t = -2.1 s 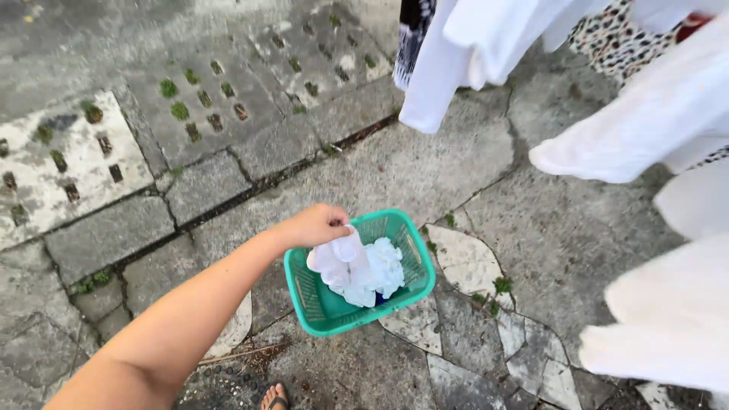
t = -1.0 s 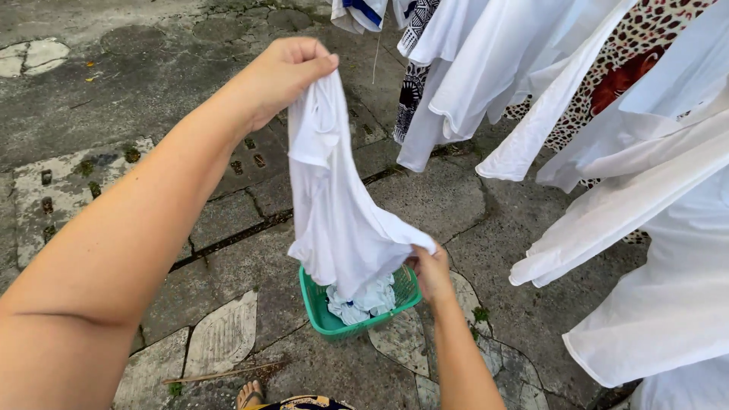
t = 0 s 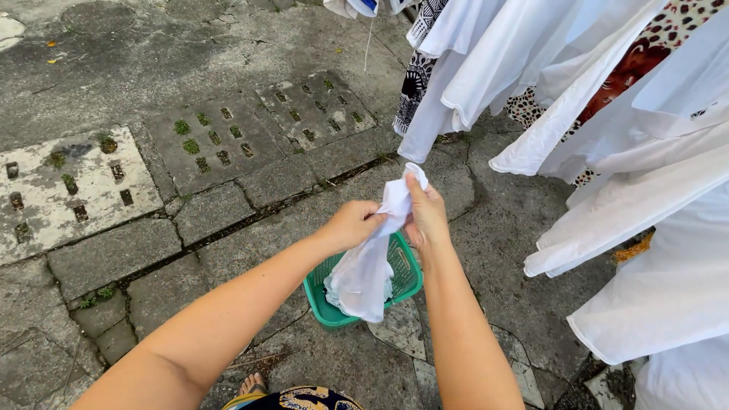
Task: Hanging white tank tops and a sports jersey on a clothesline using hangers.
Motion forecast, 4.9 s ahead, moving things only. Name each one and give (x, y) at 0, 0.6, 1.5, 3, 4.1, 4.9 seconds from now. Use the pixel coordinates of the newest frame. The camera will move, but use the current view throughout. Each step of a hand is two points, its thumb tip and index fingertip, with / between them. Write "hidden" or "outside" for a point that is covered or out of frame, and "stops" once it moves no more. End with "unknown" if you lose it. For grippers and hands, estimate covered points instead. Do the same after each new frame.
white tank top: (370, 256) (374, 271) (382, 237) (387, 249) (384, 230) (399, 230)
left hand: (384, 215)/(383, 219) (401, 225)/(402, 216) (388, 170)/(396, 173) (376, 215)/(381, 215) (339, 185)/(343, 191) (382, 220)/(385, 221)
right hand: (405, 171)/(403, 178) (417, 184)/(416, 199) (391, 225)/(407, 219) (421, 220)/(421, 223) (426, 197)/(424, 188) (423, 181)/(414, 181)

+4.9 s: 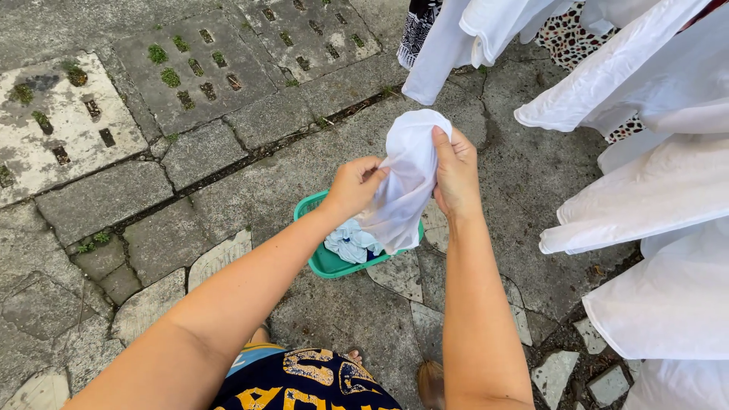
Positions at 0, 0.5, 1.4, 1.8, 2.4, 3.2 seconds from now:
white tank top: (403, 182) (381, 191) (366, 182) (388, 205) (366, 196) (245, 141)
left hand: (384, 169)/(388, 171) (369, 123)/(376, 133) (333, 122)/(340, 126) (363, 174)/(366, 152) (335, 143)/(341, 135) (223, 89)/(221, 97)
right hand: (434, 125)/(424, 125) (441, 158)/(449, 152) (431, 142)/(416, 146) (413, 122)/(404, 135) (391, 131)/(387, 144) (287, 42)/(282, 56)

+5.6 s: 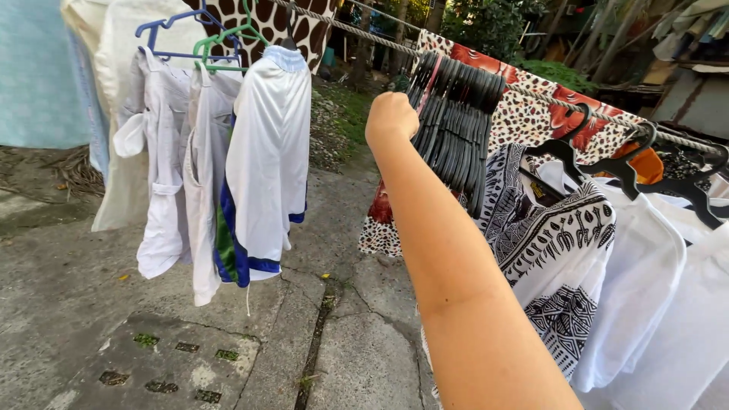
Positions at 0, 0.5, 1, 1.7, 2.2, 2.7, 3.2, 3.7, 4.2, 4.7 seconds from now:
black plastic hanger: hidden hidden (365, 246) outside outside outside outside (519, 398) (473, 398) outside
right hand: (390, 124)/(389, 120) (398, 99)/(395, 88) (457, 310)/(452, 286) outside outside outside outside outside outside outside

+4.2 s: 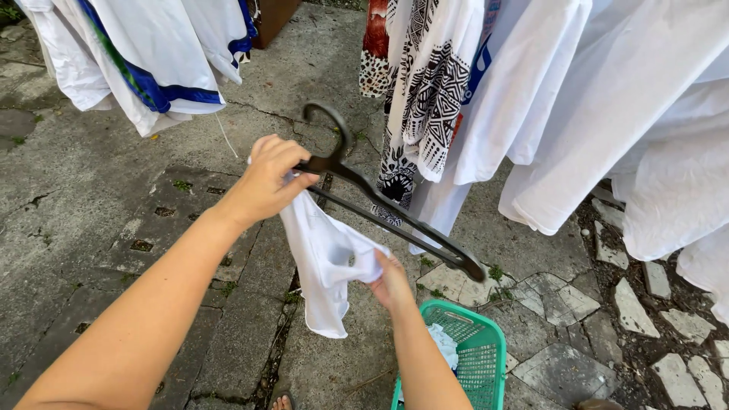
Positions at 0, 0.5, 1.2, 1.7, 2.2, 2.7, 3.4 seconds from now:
white tank top: (325, 256) (333, 267) (338, 272) (319, 262) (318, 267) (329, 275) (333, 244)
black plastic hanger: (347, 188) (288, 217) (303, 207) (300, 204) (305, 201) (303, 182) (297, 131)
left hand: (319, 177)/(309, 169) (261, 206)/(253, 202) (274, 217)/(269, 216) (274, 208)/(271, 207) (282, 203)/(281, 191) (342, 201)/(335, 191) (328, 155)/(321, 141)
right hand: (374, 250)/(369, 248) (421, 224)/(407, 224) (423, 210)/(412, 214) (382, 224)/(380, 208) (367, 225)/(363, 221) (345, 237)/(350, 216) (364, 293)/(362, 279)

